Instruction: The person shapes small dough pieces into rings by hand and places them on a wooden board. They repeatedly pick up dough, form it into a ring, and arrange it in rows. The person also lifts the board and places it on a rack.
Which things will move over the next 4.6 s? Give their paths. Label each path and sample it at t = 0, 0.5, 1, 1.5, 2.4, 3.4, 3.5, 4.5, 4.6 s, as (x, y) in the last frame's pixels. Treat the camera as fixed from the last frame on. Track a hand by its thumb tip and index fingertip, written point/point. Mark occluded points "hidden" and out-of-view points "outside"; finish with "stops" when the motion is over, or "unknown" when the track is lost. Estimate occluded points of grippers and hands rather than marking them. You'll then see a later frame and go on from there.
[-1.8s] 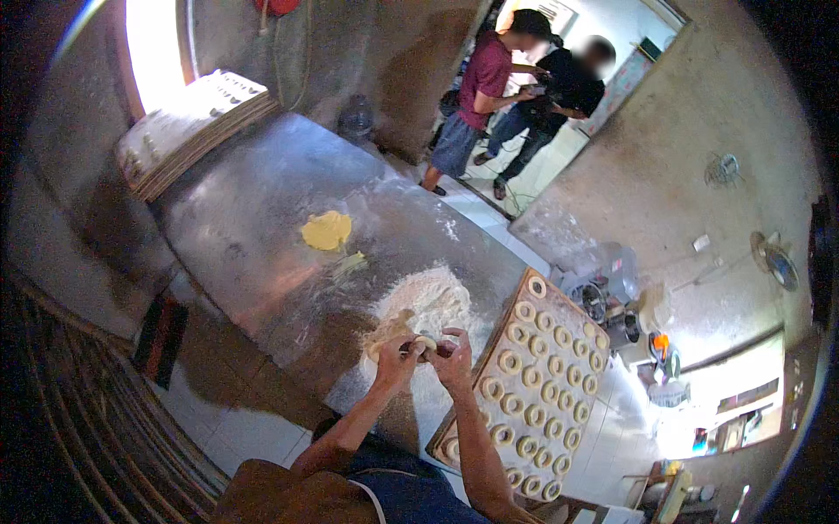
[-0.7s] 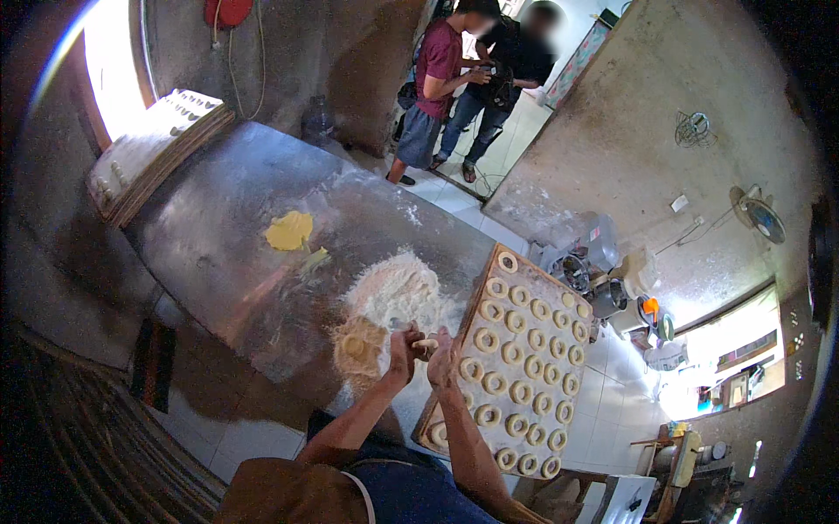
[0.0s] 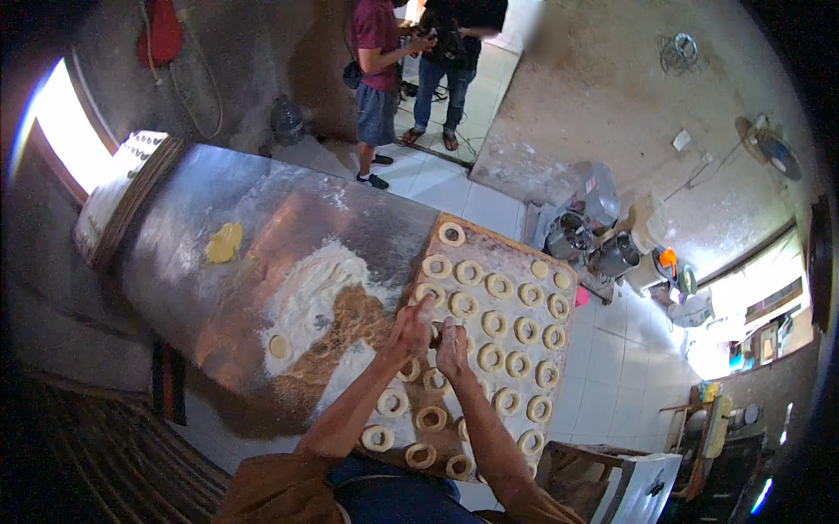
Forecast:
dough piece: (437, 333) (469, 279) (477, 247) stops
dough piece: (539, 269) (539, 269) (539, 269) (531, 265) (316, 329) (332, 337) (336, 339) (475, 294) (500, 271)
left hand: (422, 312)/(429, 315) (449, 256)/(455, 262) (451, 228)/(438, 216) (314, 300)/(311, 295) (322, 326)/(326, 323) (325, 322)/(335, 326) (327, 322)/(337, 325) (461, 278)/(470, 276) (480, 253)/(481, 249)
right hand: (441, 317)/(433, 331) (483, 265)/(469, 283) (483, 264)/(499, 251) (521, 270)/(525, 265) (331, 336)/(347, 316) (347, 319)/(341, 336) (347, 321)/(345, 331) (492, 283)/(474, 294) (519, 262)/(503, 264)

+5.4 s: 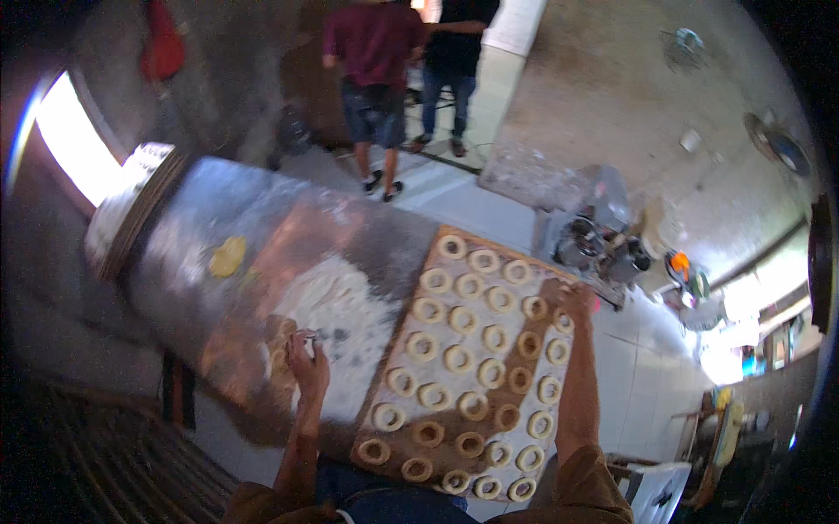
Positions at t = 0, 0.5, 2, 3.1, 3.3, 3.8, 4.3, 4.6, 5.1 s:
dough piece: (569, 292) (569, 291) (296, 353) (319, 363) (334, 369) (416, 369) (520, 333) (537, 319) (553, 284)
left hand: (316, 341)/(311, 336) (232, 399)/(231, 395) (300, 351)/(302, 345) (309, 338)/(316, 348) (324, 353)/(334, 352) (392, 340)/(411, 340) (503, 306)/(513, 313) (521, 296)/(527, 299) (519, 264)/(516, 252)
right hand: (559, 294)/(567, 290) (567, 286)/(575, 283) (308, 360)/(319, 334) (332, 349)/(324, 362) (345, 354)/(342, 368) (424, 354)/(420, 366) (530, 324)/(522, 340) (555, 307)/(539, 323) (555, 301)/(569, 289)

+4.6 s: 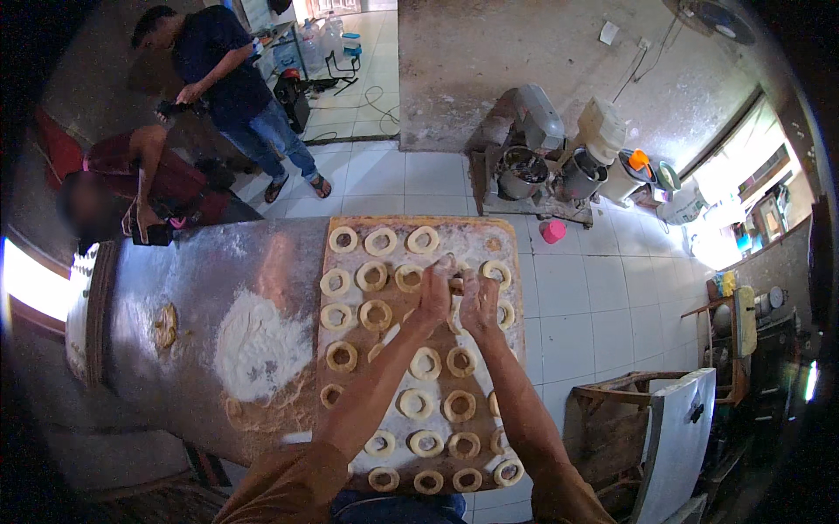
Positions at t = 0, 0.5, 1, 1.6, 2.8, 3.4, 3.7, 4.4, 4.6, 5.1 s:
dough piece: (456, 283) (458, 238) stops
dough piece: (233, 407) (233, 407) (234, 412) (240, 413) (256, 411) (315, 399) (386, 365) (502, 286) (495, 238) (488, 240)
left hand: (435, 261)/(447, 260) (412, 230)/(405, 218) (248, 417)/(236, 414) (239, 416)/(241, 411) (244, 395)/(255, 404) (303, 375)/(316, 371) (363, 344)/(374, 329) (483, 252)/(490, 259) (474, 211)/(478, 218) (482, 232)/(475, 219)
right hand: (462, 269)/(456, 289) (477, 252)/(490, 233) (401, 305)/(402, 284) (251, 414)/(250, 397) (258, 395)/(270, 409) (315, 389)/(330, 401) (382, 356)/(386, 368) (511, 269)/(492, 277) (498, 239)/(495, 239) (528, 351)/(542, 336)

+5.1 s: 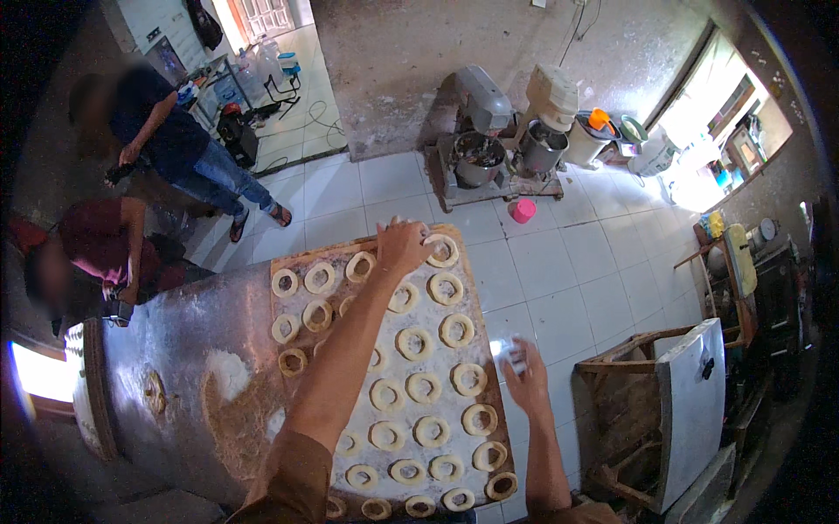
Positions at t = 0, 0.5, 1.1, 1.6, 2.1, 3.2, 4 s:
dough piece: (320, 278) (320, 278) (319, 278) (313, 287) (275, 279) hidden hidden
dough piece: (361, 267) (361, 267) (362, 269) (357, 278) (328, 269) hidden hidden
dough piece: (401, 258) (401, 258) (401, 260) (396, 272) (384, 262) hidden hidden
floured wooden board: (387, 371) (387, 371) (389, 381) (388, 390) (368, 424) outside hidden
left hand: (433, 243)/(424, 230) (297, 420)/(288, 411) (305, 488)/(318, 485) (295, 507)/(314, 488) (236, 519)/(251, 499) unknown
right hand: (502, 361)/(515, 342) (516, 447)/(518, 452) (518, 434)/(512, 436) (528, 434)/(513, 428) (533, 479)/(548, 449) unknown

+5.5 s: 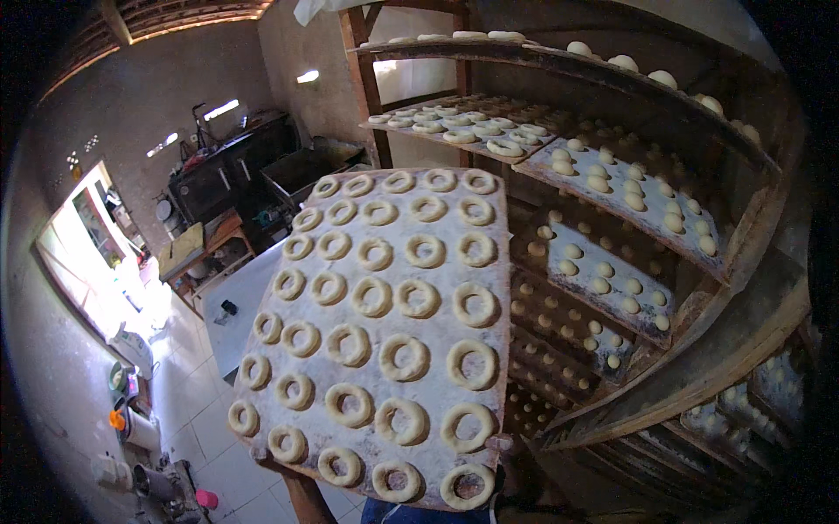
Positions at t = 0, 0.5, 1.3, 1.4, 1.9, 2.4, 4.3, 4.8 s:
dough piece: (358, 186) (412, 165) (429, 171) hidden hidden hidden hidden hidden
dough piece: (397, 182) (441, 175) (449, 182) hidden hidden hidden hidden hidden
dough piece: (439, 179) (475, 183) (473, 190) hidden hidden hidden hidden hidden
dough piece: (478, 182) (511, 194) (496, 197) hidden hidden hidden hidden hidden
floured wooden board: (378, 304) (409, 245) (420, 223) (427, 212) (429, 217) (368, 296) hidden hidden
left hand: (266, 411)/(267, 391) (290, 308)/(302, 290) (323, 247)/(341, 235) (336, 236)/(354, 229) (353, 223)/(371, 222) (341, 295)/(344, 291) unknown
right hand: (444, 368)/(432, 353) (455, 316)/(452, 304) (443, 313)/(463, 309) (463, 312)/(475, 310) (468, 304)/(480, 307) (375, 327)/(385, 316) unknown

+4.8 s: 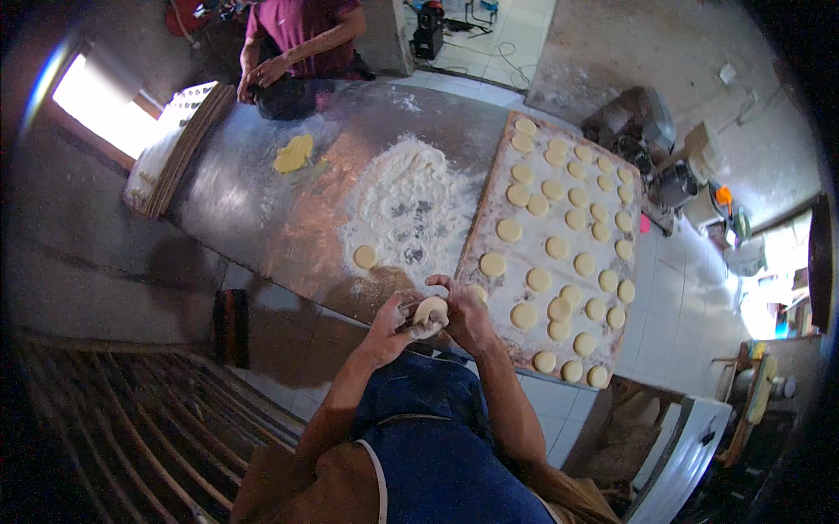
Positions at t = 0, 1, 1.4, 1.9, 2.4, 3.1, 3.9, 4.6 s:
dough piece: (430, 313) (391, 309) (429, 333) (475, 331) stops
dough piece: (524, 316) (524, 316) (524, 316) (524, 316) (520, 325) (411, 264) (412, 279) (472, 298)
dough piece: (477, 295) (477, 295) (477, 295) (477, 295) (480, 295) (366, 254) stops
left hand: (422, 319)/(423, 298) (388, 288)/(396, 299) (424, 317)/(427, 316) (463, 321)/(458, 306) (476, 301)/(472, 284) (399, 268)/(397, 259) (401, 282)/(409, 264) (468, 274)/(479, 283)
right hand: (437, 298)/(427, 297) (393, 300)/(394, 306) (434, 336)/(432, 338) (494, 346)/(522, 329) (511, 326)/(521, 315) (416, 273)/(429, 268) (440, 277)/(430, 282) (489, 289)/(474, 298)

